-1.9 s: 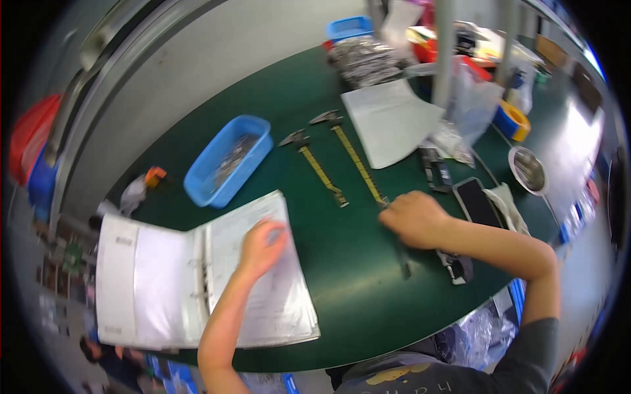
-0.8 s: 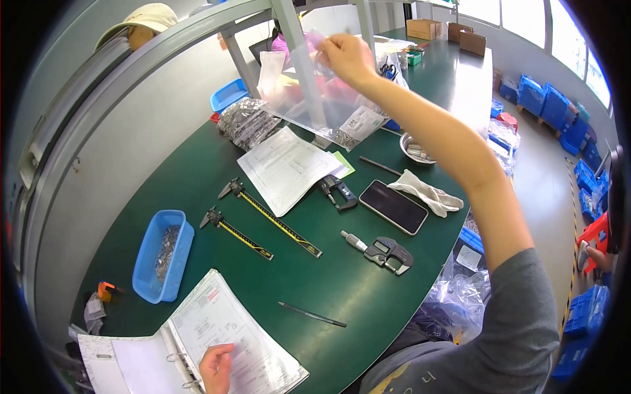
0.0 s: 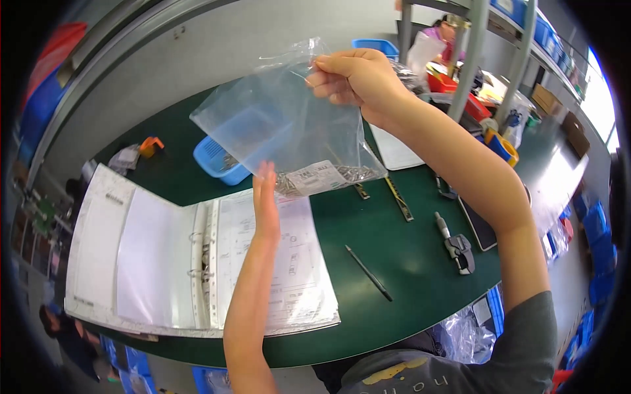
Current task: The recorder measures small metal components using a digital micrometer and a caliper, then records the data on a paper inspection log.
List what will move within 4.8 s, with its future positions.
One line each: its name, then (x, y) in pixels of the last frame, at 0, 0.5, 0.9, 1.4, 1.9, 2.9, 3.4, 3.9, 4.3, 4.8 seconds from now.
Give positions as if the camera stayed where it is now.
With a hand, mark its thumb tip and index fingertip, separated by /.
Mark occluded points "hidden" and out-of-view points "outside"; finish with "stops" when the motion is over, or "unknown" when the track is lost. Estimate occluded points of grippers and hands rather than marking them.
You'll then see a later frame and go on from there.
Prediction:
clear plastic bag of metal pins: (291, 133) (375, 153) (406, 178) (335, 204) (364, 188) (364, 188) (364, 188) (361, 203) (363, 208) (363, 212)
blue plastic basket: (237, 148) (237, 148) (237, 148) (237, 148) (255, 136) (305, 109) (422, 106) (467, 107) (464, 107) (456, 105)
left hand: (275, 174)/(273, 165) (278, 165)/(292, 171) (290, 159)/(307, 186) (255, 156)/(274, 167) (225, 159)/(250, 168) (252, 157)/(266, 155) (300, 156)/(307, 150) (361, 169)/(356, 144) (357, 173)/(352, 128) (354, 180)/(358, 135)
right hand: (326, 58)/(318, 67) (336, 205)/(330, 190) (361, 246)/(365, 214) (361, 294)/(355, 264) (403, 268)/(402, 256) (370, 72)/(358, 89) (502, 91)/(485, 96) (557, 99)/(539, 99) (536, 81)/(513, 86) (524, 54)/(495, 50)

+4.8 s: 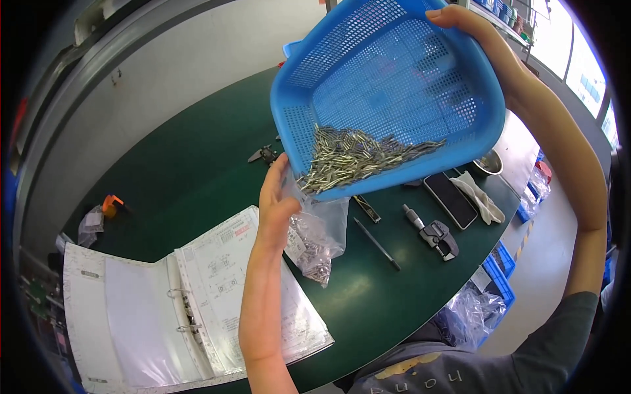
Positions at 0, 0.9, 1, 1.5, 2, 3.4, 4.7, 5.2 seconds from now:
clear plastic bag of metal pins: (315, 234) (296, 241) (296, 242) (291, 234) (283, 220) hidden (251, 238) (251, 238)
blue plastic basket: (386, 97) (318, 107) (307, 110) (245, 127) (344, 80) (354, 126) stops
left hand: (295, 207)/(290, 154) (251, 208)/(244, 159) (248, 207)/(241, 160) (241, 209)/(233, 162) (218, 193)/(218, 172) (235, 302)/(190, 296) (276, 324)/(246, 328) (326, 383)/(304, 391)

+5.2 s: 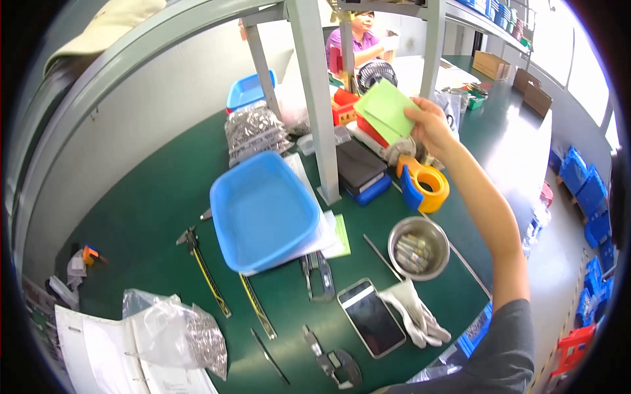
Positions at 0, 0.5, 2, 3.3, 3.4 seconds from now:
black pen: (270, 356) (270, 356) (270, 356) outside outside
green paper card: (386, 110) (380, 144) (280, 389) outside outside
left hand: outside outside outside/(252, 389) outside outside
right hand: (404, 108)/(399, 99) (406, 165)/(404, 167) (357, 269)/(349, 269) outside outside

